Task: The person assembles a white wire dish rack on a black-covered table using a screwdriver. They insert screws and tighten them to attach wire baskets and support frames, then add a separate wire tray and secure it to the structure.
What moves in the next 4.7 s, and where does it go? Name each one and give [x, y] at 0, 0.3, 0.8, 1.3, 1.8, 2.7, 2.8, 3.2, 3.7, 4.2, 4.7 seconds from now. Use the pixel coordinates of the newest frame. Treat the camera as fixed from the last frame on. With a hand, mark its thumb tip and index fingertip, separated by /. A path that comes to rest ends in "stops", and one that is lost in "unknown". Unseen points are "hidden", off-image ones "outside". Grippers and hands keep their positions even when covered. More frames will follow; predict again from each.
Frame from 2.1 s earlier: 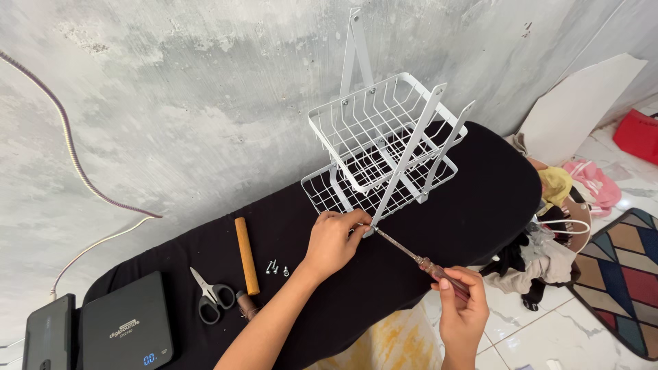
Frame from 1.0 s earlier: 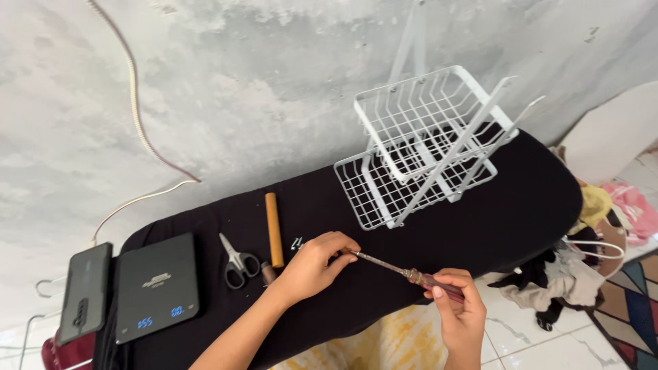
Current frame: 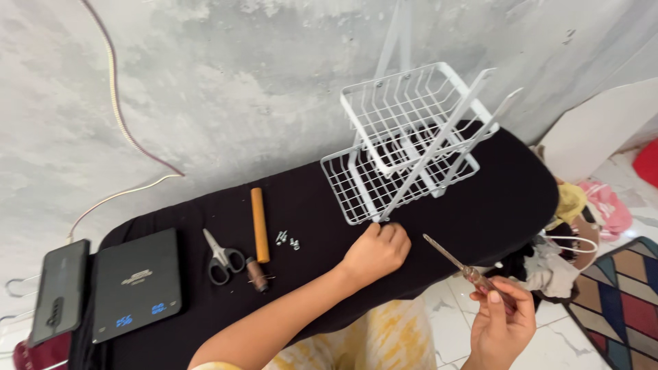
screwdriver with reddish handle: [472, 274] [484, 279] [476, 275] [468, 275] [462, 274] [489, 259] [483, 256] [480, 248] [478, 249] [469, 252] [468, 251]
left hand: [393, 245]/[394, 237] [397, 230]/[395, 224] [389, 238]/[396, 226] [383, 242]/[394, 227] [312, 261]/[327, 244] [446, 191]/[439, 166] [449, 186]/[442, 185] [452, 191]/[440, 197] stops
right hand: [492, 292]/[497, 286] [506, 295]/[507, 290] [498, 290]/[497, 286] [491, 289]/[490, 286] [483, 287]/[482, 283] [499, 277]/[505, 267] [492, 271]/[498, 261] [487, 263]/[494, 253] [484, 266]/[494, 256] [483, 263]/[475, 259] [463, 266]/[475, 259]

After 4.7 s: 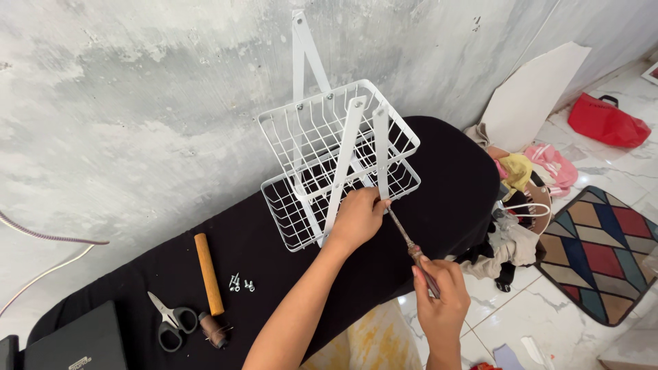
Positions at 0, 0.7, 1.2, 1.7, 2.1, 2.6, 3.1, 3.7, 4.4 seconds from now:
left hand: [389, 200]/[384, 203] [381, 257]/[363, 211] [360, 203]/[367, 199] [381, 203]/[382, 200] [383, 201]/[379, 201] [382, 203]/[381, 200] [383, 205]/[383, 202] [383, 203]/[380, 203] [383, 200]/[387, 196]
right hand: [414, 267]/[423, 259] [442, 262]/[433, 260] [443, 266]/[440, 259] [436, 272]/[441, 263] [432, 271]/[443, 260] [421, 274]/[421, 270] [442, 263]/[434, 262] [442, 266]/[443, 262] [433, 269]/[436, 264]

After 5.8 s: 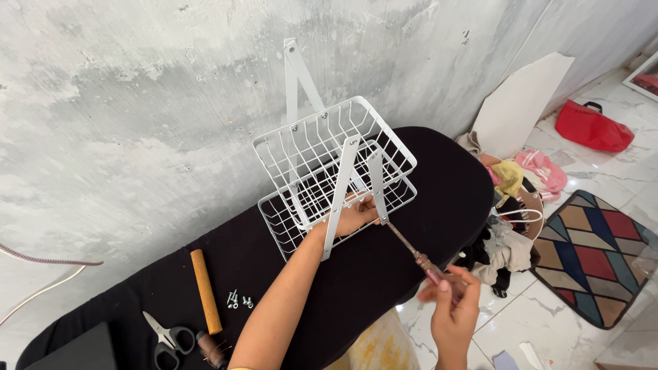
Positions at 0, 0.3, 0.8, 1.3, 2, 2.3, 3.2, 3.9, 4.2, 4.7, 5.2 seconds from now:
right hand: [443, 282]/[448, 269] [431, 284]/[435, 277] [437, 282]/[441, 274] [439, 278]/[442, 270] [432, 280]/[438, 272] [441, 276]/[437, 267] [447, 277]/[447, 263] [441, 276]/[438, 263] [454, 282]/[448, 261] [432, 281]/[433, 271] [420, 278]/[422, 269]

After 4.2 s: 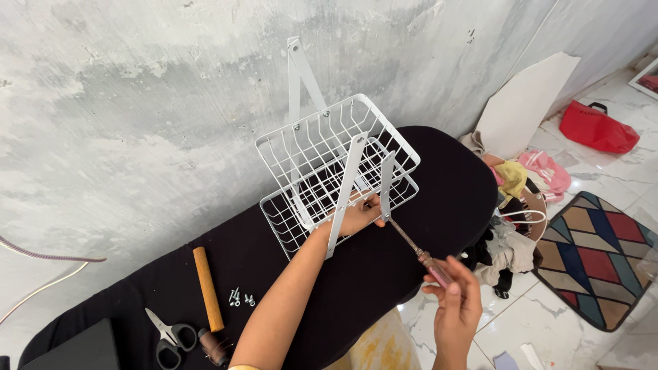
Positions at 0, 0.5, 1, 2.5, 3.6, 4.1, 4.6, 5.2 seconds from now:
screwdriver with reddish handle: [425, 258] [424, 258] [419, 263] [425, 258] [426, 256] [426, 258] [424, 259] [446, 266]
left hand: [383, 208]/[377, 214] [384, 207]/[377, 213] [386, 207]/[379, 213] [386, 205]/[377, 212] [386, 203]/[378, 211] [386, 202]/[377, 211] [384, 201]/[381, 206] [382, 192]/[382, 197]
right hand: [455, 282]/[450, 261] [433, 281]/[434, 271] [421, 278]/[423, 269] [450, 273]/[445, 269] [438, 278]/[440, 268] [445, 275]/[444, 266] [440, 274]/[440, 266] [475, 281]/[490, 275]

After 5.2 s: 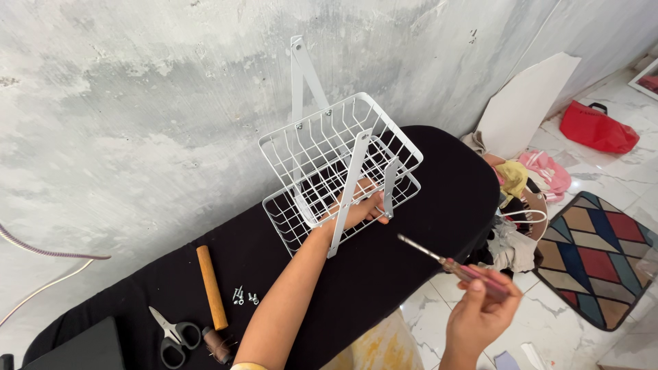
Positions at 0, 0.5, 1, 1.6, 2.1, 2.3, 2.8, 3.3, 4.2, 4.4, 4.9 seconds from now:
white two-tier wire rack: [341, 176] [342, 176] [343, 177] [342, 176] [342, 176] [342, 176] [346, 176] [362, 174] [372, 176] [361, 176] [357, 165]
screwdriver with reddish handle: [449, 264] [424, 220] [402, 222] [403, 250] [326, 301] [322, 303] [365, 298] [466, 290] [420, 280] [447, 257] [498, 280]
small silver screw: [391, 217] [391, 217] [392, 215] [388, 237] [256, 297] [254, 293] [254, 289] stops
left hand: [385, 191]/[385, 196] [385, 192]/[385, 196] [385, 194]/[384, 198] [339, 221]/[335, 220] [242, 309]/[238, 309] [245, 304]/[237, 302] [286, 260]/[287, 246] [383, 258]/[383, 256] [334, 240]/[340, 213] [356, 248]/[351, 236] [389, 220]/[382, 214]
right hand: [478, 279]/[493, 273] [410, 220]/[417, 210] [388, 219]/[398, 221] [387, 247]/[395, 244] [261, 311]/[264, 305] [259, 313]/[263, 305] [343, 295]/[351, 280] [442, 279]/[447, 267] [400, 271]/[401, 250] [437, 249]/[438, 222] [506, 264]/[499, 261]

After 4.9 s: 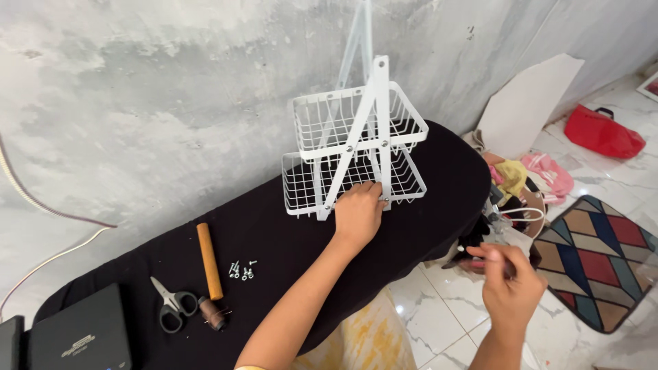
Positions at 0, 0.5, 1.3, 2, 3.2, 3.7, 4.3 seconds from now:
screwdriver with reddish handle: [483, 259] [467, 260] [420, 241] [404, 245] [428, 224] [427, 227] [423, 229]
right hand: [491, 245]/[485, 242] [500, 269]/[503, 268] [432, 257]/[440, 260] [402, 265]/[405, 262] [441, 241]/[447, 232] [437, 247]/[443, 240] [437, 253]/[443, 242]

